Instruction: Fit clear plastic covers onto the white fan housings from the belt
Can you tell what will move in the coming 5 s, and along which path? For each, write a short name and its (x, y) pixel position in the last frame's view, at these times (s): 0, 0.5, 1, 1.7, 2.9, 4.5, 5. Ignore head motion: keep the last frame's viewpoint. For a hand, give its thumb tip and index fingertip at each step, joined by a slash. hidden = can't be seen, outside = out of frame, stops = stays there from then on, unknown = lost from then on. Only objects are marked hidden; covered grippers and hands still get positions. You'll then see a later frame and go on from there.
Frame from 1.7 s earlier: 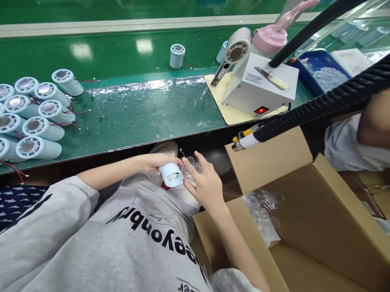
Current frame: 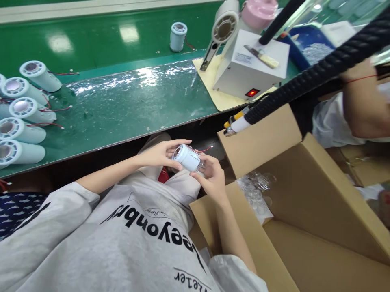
white fan housing: (187, 157) (217, 141) (199, 164) (195, 170) (193, 167) (143, 33) (142, 35)
white fan housing: (40, 75) (40, 75) (40, 75) (40, 75) (40, 75) (40, 75) (43, 85)
clear plastic cover: (199, 164) (224, 149) (211, 171) (207, 173) (204, 172) (145, 38) (148, 44)
left hand: (183, 172)/(195, 143) (211, 150)/(215, 134) (188, 179)/(207, 155) (183, 183)/(205, 161) (186, 182)/(199, 157) (147, 51)/(140, 38) (62, 93)/(54, 77)
right hand: (190, 172)/(197, 159) (209, 155)/(218, 147) (198, 178)/(206, 163) (205, 176)/(202, 164) (210, 165)/(196, 172) unknown

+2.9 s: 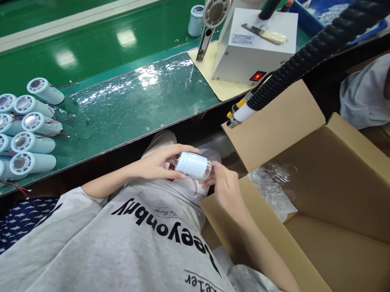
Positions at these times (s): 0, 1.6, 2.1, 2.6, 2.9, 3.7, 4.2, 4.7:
white fan housing: (193, 165) (130, 34) stops
white fan housing: (45, 91) (45, 91) (39, 97) (143, 148) (166, 156) (179, 154) (179, 162) (182, 163)
clear plastic cover: (206, 169) (133, 38) (137, 44) stops
clear plastic cover: hidden hidden hidden (198, 167) (190, 152) (195, 160) (197, 164) (198, 165)
left hand: (187, 180)/(200, 153) (138, 52)/(131, 40) (65, 105)/(57, 91) (156, 128)/(159, 139) (178, 153)/(181, 153) (182, 169)/(189, 144) (179, 178)/(194, 150) (179, 179)/(196, 152)

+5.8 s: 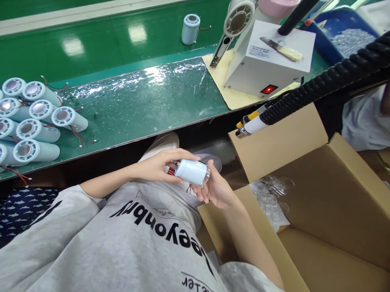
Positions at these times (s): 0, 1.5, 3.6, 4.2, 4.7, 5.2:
white fan housing: (192, 172) (228, 146) (169, 32) stops
white fan housing: (69, 118) (69, 118) (69, 118) (78, 111) (167, 157) (184, 161)
clear plastic cover: (205, 175) (234, 154) (169, 42) stops
left hand: (185, 184)/(202, 161) (212, 154)/(226, 137) (137, 47)/(131, 34) (78, 109)/(81, 104) (173, 144)/(170, 152) (189, 176)/(194, 155)
right hand: (207, 156)/(186, 182) (223, 158)/(224, 142) unknown

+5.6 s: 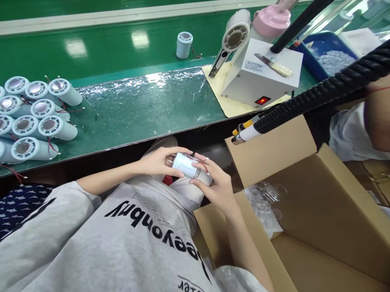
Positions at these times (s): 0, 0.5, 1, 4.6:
white fan housing: (57, 127) (57, 127) (57, 127) (158, 160)
left hand: (185, 178)/(194, 154) (182, 186)/(199, 161) (180, 187)/(200, 163) (162, 141)/(161, 157)
right hand: (188, 179)/(190, 166) (195, 181)/(197, 168) (196, 181)/(197, 168) (185, 181)/(179, 168)

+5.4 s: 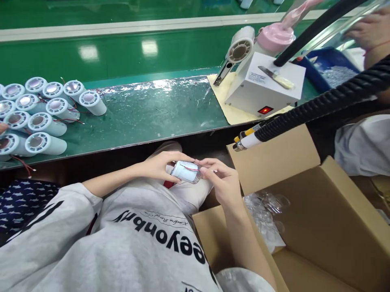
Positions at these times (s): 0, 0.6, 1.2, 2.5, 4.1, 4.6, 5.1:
white fan housing: (186, 171) (184, 172) (185, 175) (186, 176) hidden (161, 50) (161, 50)
white fan housing: (93, 102) (93, 102) (93, 102) (93, 102) (93, 102) (90, 108) (139, 132)
clear plastic cover: (197, 174) (197, 177) (198, 178) (198, 180) hidden (161, 58) (161, 58)
right hand: (200, 166)/(202, 178) (190, 186)/(194, 170) (196, 181)/(196, 169) (205, 170)/(183, 177) unknown

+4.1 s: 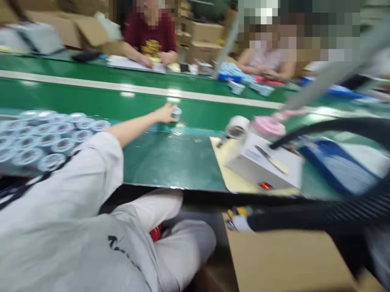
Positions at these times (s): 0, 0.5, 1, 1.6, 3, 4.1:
white fan housing: (101, 127) (104, 142) (132, 176) (158, 220) (159, 239) (161, 243)
clear plastic cover: hidden hidden hidden (175, 232) (177, 247) (178, 250)

